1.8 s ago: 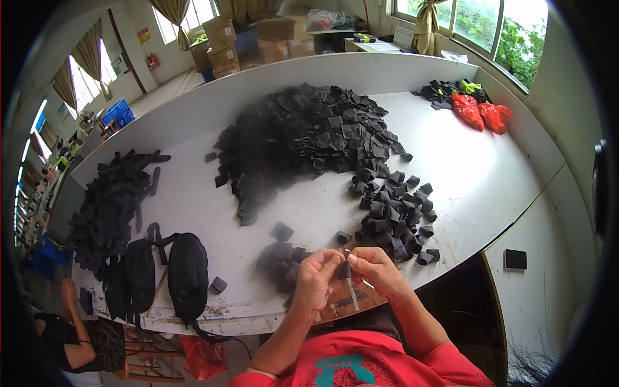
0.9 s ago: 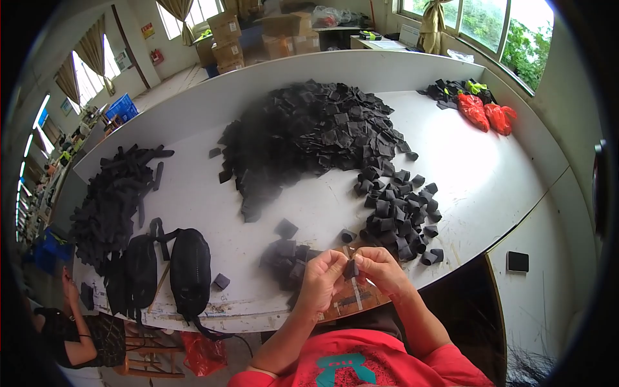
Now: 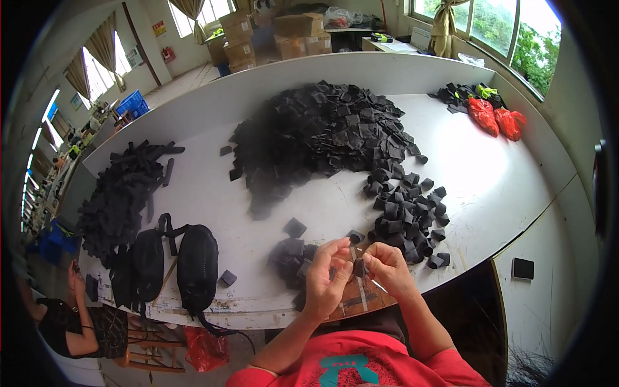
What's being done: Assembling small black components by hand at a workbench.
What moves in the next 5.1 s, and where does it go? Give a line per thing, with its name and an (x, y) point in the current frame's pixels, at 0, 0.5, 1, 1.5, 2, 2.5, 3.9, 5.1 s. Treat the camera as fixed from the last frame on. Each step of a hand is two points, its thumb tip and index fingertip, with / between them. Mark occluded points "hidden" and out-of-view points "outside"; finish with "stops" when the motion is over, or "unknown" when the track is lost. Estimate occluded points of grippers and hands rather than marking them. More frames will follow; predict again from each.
small black fabric loop: (359, 267) (363, 270) (350, 257) (353, 262) (359, 261) (371, 254) hidden hidden
left hand: (352, 259)/(347, 246) (363, 263)/(363, 256) (335, 253)/(335, 248) (338, 260)/(341, 249) (357, 264)/(358, 255) (355, 271)/(348, 246) outside unknown
right hand: (364, 255)/(365, 266) (355, 281)/(366, 262) (358, 268)/(363, 256) (366, 270)/(367, 264) (362, 269)/(367, 261) (374, 262)/(377, 265) (440, 228)/(439, 227) (399, 273)/(398, 271)

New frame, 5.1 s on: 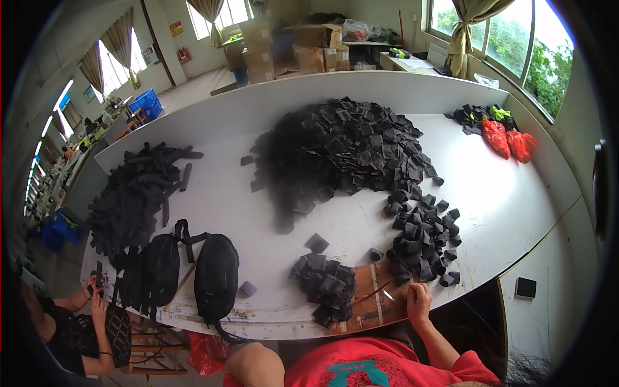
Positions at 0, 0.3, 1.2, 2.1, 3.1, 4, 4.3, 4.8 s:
small black fabric loop: (316, 244) (316, 244) (316, 244) (316, 244) (316, 242) (370, 307) stops

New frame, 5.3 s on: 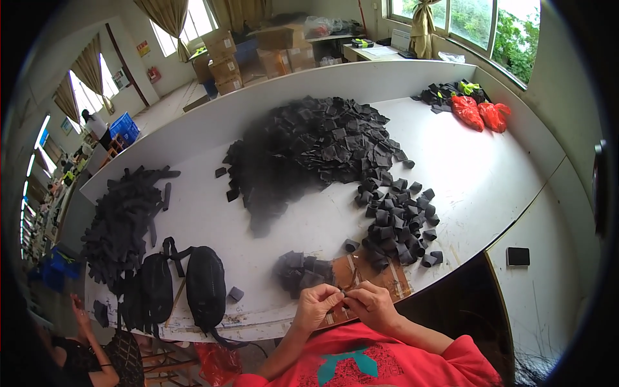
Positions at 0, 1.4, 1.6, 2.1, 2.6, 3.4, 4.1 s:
small black fabric loop: (343, 295) (353, 283) (358, 290) (359, 302) (350, 278) (346, 278) hidden
left hand: (341, 295)/(342, 296) (342, 290)/(340, 285) (351, 296)/(351, 288) (349, 297)/(349, 289) (344, 274)/(342, 256) (333, 275)/(330, 275) (280, 260)/(275, 259)
right hand: (348, 301)/(348, 295) (357, 289)/(356, 286) (362, 292)/(362, 293) (363, 284)/(366, 297) (358, 263)/(359, 268) (358, 279)/(358, 272) (415, 242)/(415, 240)

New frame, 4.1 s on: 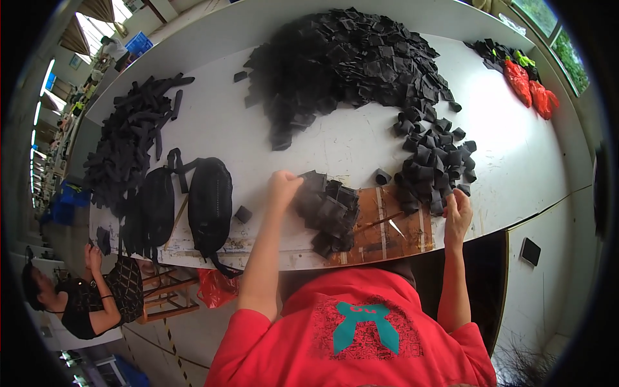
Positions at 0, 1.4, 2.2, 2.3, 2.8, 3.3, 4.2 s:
small black fabric loop: (309, 180) (345, 229) (371, 243) (372, 241) (386, 221) (386, 218) (383, 216)
left hand: (297, 179)/(291, 178) (337, 219)/(339, 218) (362, 245)/(362, 234) (363, 242)/(364, 232) (373, 218)/(388, 196) (380, 209)/(382, 189) (377, 219)/(379, 206)
right hand: (450, 194)/(449, 192) (349, 239)/(361, 237) (376, 238)/(376, 237) (377, 242)/(375, 243) (400, 202)/(397, 220) (398, 202)/(391, 214) (395, 224)/(398, 213)

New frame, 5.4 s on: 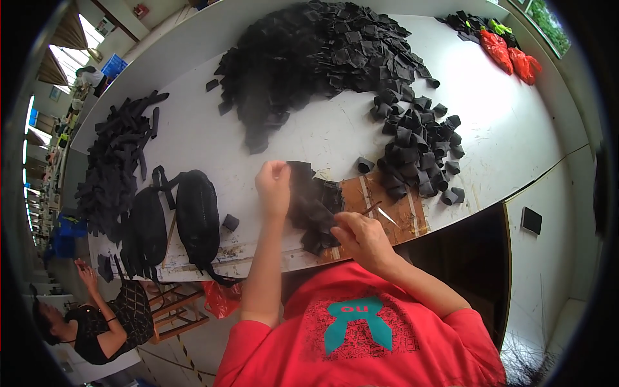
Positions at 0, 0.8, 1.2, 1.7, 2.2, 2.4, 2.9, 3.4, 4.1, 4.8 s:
small black fabric loop: (299, 171) (310, 204) (306, 212) (322, 219) (347, 222) (364, 233) (370, 208) (356, 204) (366, 204) (378, 200)
left hand: (286, 166)/(285, 167) (300, 199)/(301, 200) (303, 211)/(302, 213) (313, 218)/(310, 211) (336, 222)/(334, 213) (350, 227)/(352, 200) (357, 196)/(352, 172) (341, 203)/(346, 194) (363, 204)/(374, 196) (316, 192)/(314, 190)
right hand: (336, 232)/(339, 221) (312, 209)/(323, 209) (311, 219)/(316, 207) (332, 225)/(330, 214) (359, 222)/(357, 233) (375, 216)/(375, 229) (385, 197)/(383, 194) (370, 215)/(376, 201) (372, 217)/(377, 201) (395, 197)/(393, 199)

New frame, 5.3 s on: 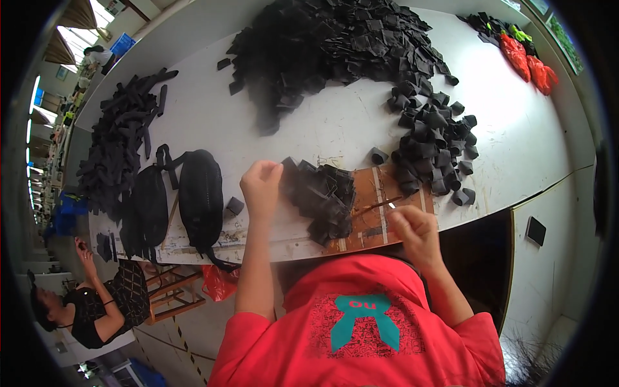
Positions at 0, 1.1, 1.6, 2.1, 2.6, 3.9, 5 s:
small black fabric loop: (287, 168) (363, 221) (369, 212) (379, 225) (384, 203) (376, 196) (383, 198)
left hand: (281, 169)/(278, 169) (364, 227)/(363, 226) (359, 214)/(357, 207) (363, 219)/(367, 202) (371, 191)/(372, 169) (352, 190)/(359, 182) (376, 202)/(375, 193)
right hand: (398, 211)/(394, 210) (368, 233)/(375, 224) (375, 223)/(380, 214) (388, 214)/(388, 229) (395, 190)/(394, 189) (391, 208)/(400, 189) (387, 207)/(390, 191)

